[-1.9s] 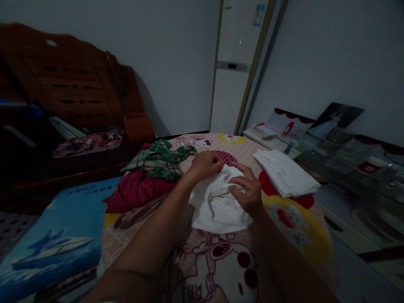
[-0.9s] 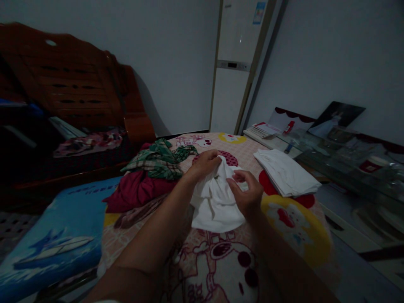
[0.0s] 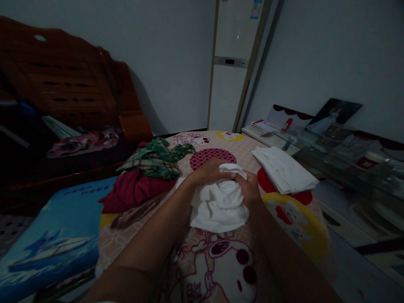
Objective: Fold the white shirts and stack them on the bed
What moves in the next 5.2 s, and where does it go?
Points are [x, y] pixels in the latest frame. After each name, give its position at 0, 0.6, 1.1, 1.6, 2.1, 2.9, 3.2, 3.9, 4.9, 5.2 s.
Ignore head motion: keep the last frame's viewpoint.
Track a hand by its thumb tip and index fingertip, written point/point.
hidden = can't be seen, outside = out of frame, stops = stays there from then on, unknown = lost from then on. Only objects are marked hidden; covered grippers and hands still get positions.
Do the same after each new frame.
white collared shirt: [220, 200] [220, 199] [220, 199] [219, 200] [219, 199] [219, 199] [220, 199] [219, 199] [217, 195] [223, 176]
left hand: [230, 175]/[230, 174] [227, 172]/[228, 174] [229, 174]/[230, 172] [226, 181]/[229, 175] [224, 182]/[230, 175] [222, 183]/[234, 168] [222, 183]/[234, 168] [223, 181]/[236, 167] [201, 175]/[197, 175] [196, 153]/[195, 151]
right hand: [232, 174]/[230, 172] [227, 186]/[227, 175] [232, 179]/[230, 174] [234, 180]/[231, 175] [235, 180]/[232, 176] [237, 179]/[235, 173] [237, 179]/[235, 174] [237, 179]/[234, 174] [240, 192]/[240, 190] [250, 170]/[249, 168]

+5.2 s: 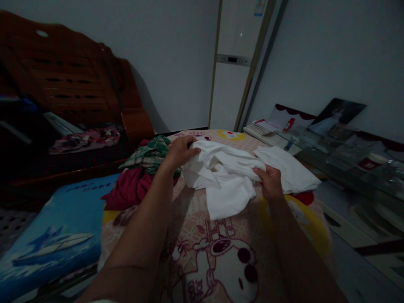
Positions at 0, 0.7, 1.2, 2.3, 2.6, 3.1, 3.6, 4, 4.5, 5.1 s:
white collared shirt: [225, 175] [234, 169] [225, 171] [230, 150] [225, 154] [226, 153] [227, 155] [222, 165] [221, 166] [232, 167]
left hand: [199, 152]/[197, 149] [200, 141]/[197, 139] [193, 135]/[191, 132] [208, 152]/[206, 140] [217, 165]/[217, 168] [230, 174]/[229, 172] [200, 145]/[201, 149] [184, 162]/[189, 156] [192, 170]/[196, 163] [190, 170]/[196, 162]
right hand: [252, 169]/[251, 167] [275, 162]/[271, 152] [245, 173]/[242, 172] [246, 157]/[252, 141] [251, 167]/[248, 168] [245, 174]/[245, 174] unknown

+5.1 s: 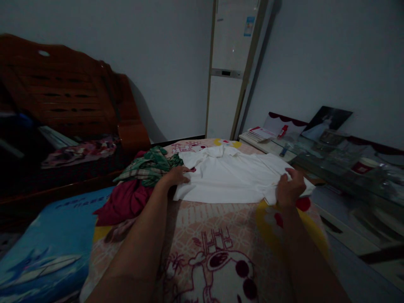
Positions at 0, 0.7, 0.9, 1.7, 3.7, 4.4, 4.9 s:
white collared shirt: [229, 176] [231, 175] [230, 177] [230, 177] [226, 186] stops
left hand: [187, 181]/[192, 172] [184, 177]/[192, 170] [184, 179]/[191, 173] [185, 178]/[190, 173] [198, 152]/[200, 146] [190, 167]/[190, 162] [181, 172]/[181, 163]
right hand: [281, 175]/[280, 171] [224, 198]/[218, 198] [219, 207]/[215, 200] [218, 203]/[212, 203] [216, 231]/[213, 229] [216, 230]/[212, 229] [217, 231]/[215, 231]

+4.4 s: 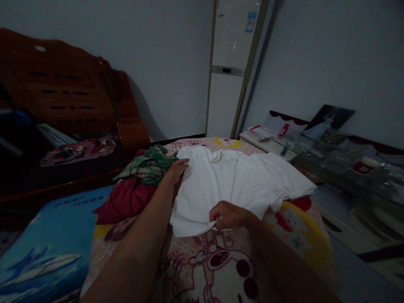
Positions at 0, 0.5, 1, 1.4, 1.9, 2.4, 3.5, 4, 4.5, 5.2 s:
white collared shirt: [225, 186] [225, 185] [225, 186] [227, 186] [227, 186] [219, 191] [215, 188] [215, 188] [220, 187] [222, 190]
left hand: [190, 166]/[190, 161] [181, 171]/[182, 162] [183, 169]/[183, 165] [181, 166]/[180, 171] [181, 163]/[179, 168] [176, 160]/[176, 163] [255, 235]/[263, 223] [259, 224]/[259, 224] [259, 217]/[258, 217] [266, 242]/[271, 231]
right hand: [217, 230]/[213, 229] [218, 231]/[216, 231] [192, 232]/[185, 228] [195, 209]/[201, 211] [194, 206]/[207, 214] [175, 253]/[172, 249] [271, 191]/[284, 196] [282, 199]/[290, 200] [293, 178]/[292, 177] [296, 187]/[291, 182]

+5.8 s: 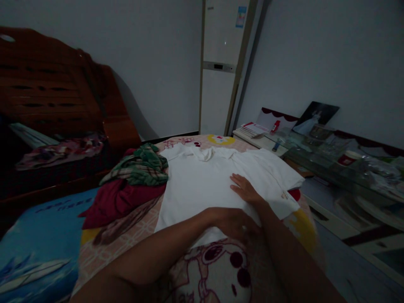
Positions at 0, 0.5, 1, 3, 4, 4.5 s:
white collared shirt: [217, 190] [219, 196] [217, 194] [227, 189] [239, 190] [242, 188]
left hand: [253, 246]/[265, 240] [206, 170]/[204, 172] [190, 154]/[187, 144] [173, 166]/[176, 164] [206, 155]/[208, 153] unknown
right hand: [232, 187]/[229, 178] [229, 187]/[227, 178] [229, 187]/[227, 179] [169, 234]/[162, 238] [223, 224]/[220, 224] [226, 221]/[227, 222]

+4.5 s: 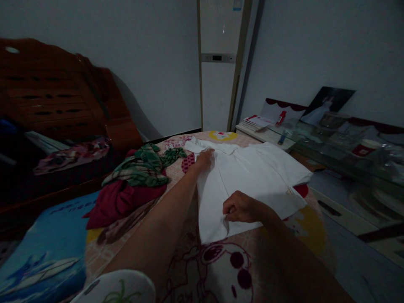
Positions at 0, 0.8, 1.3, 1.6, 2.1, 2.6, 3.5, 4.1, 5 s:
white collared shirt: [243, 186] [242, 185] [241, 186] [241, 186] [241, 186] [241, 186] [216, 193] [214, 195] [222, 196]
right hand: [227, 221]/[228, 221] [222, 212]/[227, 216] [199, 228]/[205, 226] [200, 225]/[205, 227] [195, 228]/[196, 225] [199, 229]/[197, 226] [162, 240]/[154, 231] [223, 196]/[220, 200] [238, 142]/[235, 141]

